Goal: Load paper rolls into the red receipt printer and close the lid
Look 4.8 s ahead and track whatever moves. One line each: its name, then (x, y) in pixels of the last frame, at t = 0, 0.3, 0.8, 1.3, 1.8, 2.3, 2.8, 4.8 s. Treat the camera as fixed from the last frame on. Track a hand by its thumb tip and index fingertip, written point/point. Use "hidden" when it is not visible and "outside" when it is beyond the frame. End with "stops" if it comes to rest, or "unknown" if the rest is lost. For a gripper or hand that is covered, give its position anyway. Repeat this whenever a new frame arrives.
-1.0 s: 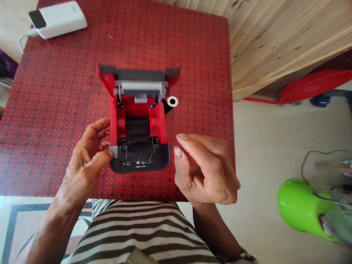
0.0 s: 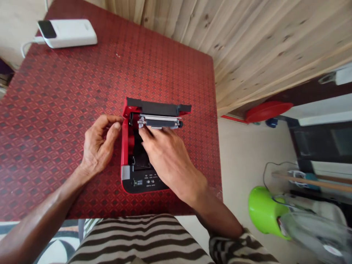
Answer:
red and black receipt printer with hinged lid: (144, 153) (143, 155) (143, 145) (141, 146) (140, 148) (139, 148) (144, 149) (145, 146)
black paper roll with white end: (140, 142) (139, 141) (150, 154) (221, 152) (176, 151) (178, 151) (178, 151) hidden
black paper roll with white end: (173, 121) (173, 121) (173, 121) (173, 121) (173, 121) (173, 121) (202, 117) (158, 203)
left hand: (118, 123)/(122, 123) (118, 125)/(122, 123) (120, 122)/(122, 123) (122, 123)/(122, 122) (121, 124)/(121, 122) (121, 125)/(120, 120) (116, 125)/(118, 119) (143, 228)/(135, 229)
right hand: (144, 136)/(136, 129) (143, 137)/(132, 134) (152, 157)/(147, 151) (208, 157)/(215, 147) (172, 158)/(171, 151) (174, 131)/(179, 114) (189, 125)/(194, 118) (159, 249)/(164, 199)

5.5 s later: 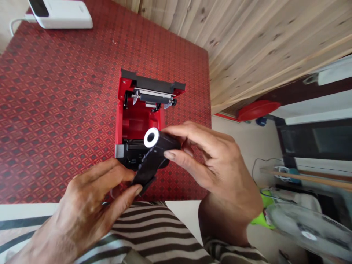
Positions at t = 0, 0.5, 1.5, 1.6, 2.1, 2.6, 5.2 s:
black paper roll with white end: (159, 141) (141, 121) (139, 128) (138, 127) (137, 124) (138, 124) (159, 127)
left hand: (134, 184)/(137, 183) (138, 165)/(132, 166) (132, 162)/(129, 166) (133, 162)/(130, 165) (132, 162)/(133, 163) (131, 144)/(121, 114) (151, 124)/(152, 124)
right hand: (165, 155)/(159, 137) (145, 123)/(141, 117) (150, 130)/(144, 130) (147, 131)/(142, 132) (145, 120)/(139, 123) (147, 122)/(141, 122) (181, 134)/(180, 128)

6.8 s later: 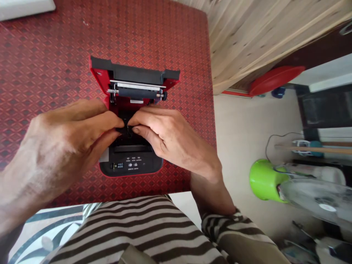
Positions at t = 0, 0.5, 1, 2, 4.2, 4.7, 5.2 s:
black paper roll with white end: (126, 126) (129, 130) (133, 128) (137, 126) hidden hidden hidden
left hand: (116, 130)/(118, 131) (118, 130)/(116, 134) (109, 159)/(116, 156) (131, 101)/(116, 21) (109, 158)/(99, 164) (102, 152)/(96, 162) (103, 150)/(98, 155)
right hand: (133, 126)/(128, 132) (135, 130)/(132, 132) (139, 162)/(139, 165) (145, 172)/(137, 167) unknown

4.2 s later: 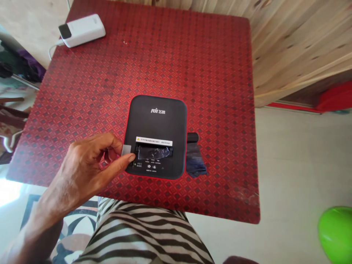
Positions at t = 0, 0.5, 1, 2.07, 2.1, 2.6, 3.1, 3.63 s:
red and black receipt printer with hinged lid: (156, 137) (156, 137) (155, 137) (152, 135) (151, 135) stops
black paper roll with white end: hidden hidden hidden (143, 130) (144, 130) (287, 68) (190, 107) (190, 107)
left hand: (131, 154)/(121, 158) (126, 147)/(119, 157) (126, 146)/(121, 151) (124, 123)/(121, 136) (124, 123)/(121, 136) (124, 126)/(122, 134) stops

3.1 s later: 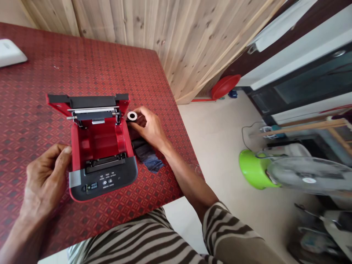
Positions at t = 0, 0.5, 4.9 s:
black paper roll with white end: (139, 143) (139, 143) (84, 140)
right hand: (127, 121)/(132, 117) (145, 157)/(158, 156) (96, 157)/(87, 147)

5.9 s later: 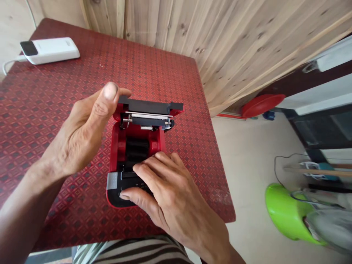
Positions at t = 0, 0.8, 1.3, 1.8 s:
red and black receipt printer with hinged lid: (137, 154) (143, 157) (141, 157) (145, 161)
left hand: (110, 85)/(127, 92) (120, 111)/(139, 114) (129, 188)/(137, 166) (106, 173)/(104, 134)
right hand: (122, 192)/(133, 179) (147, 184)/(137, 179) (146, 192)/(140, 180) (168, 194)/(170, 183)

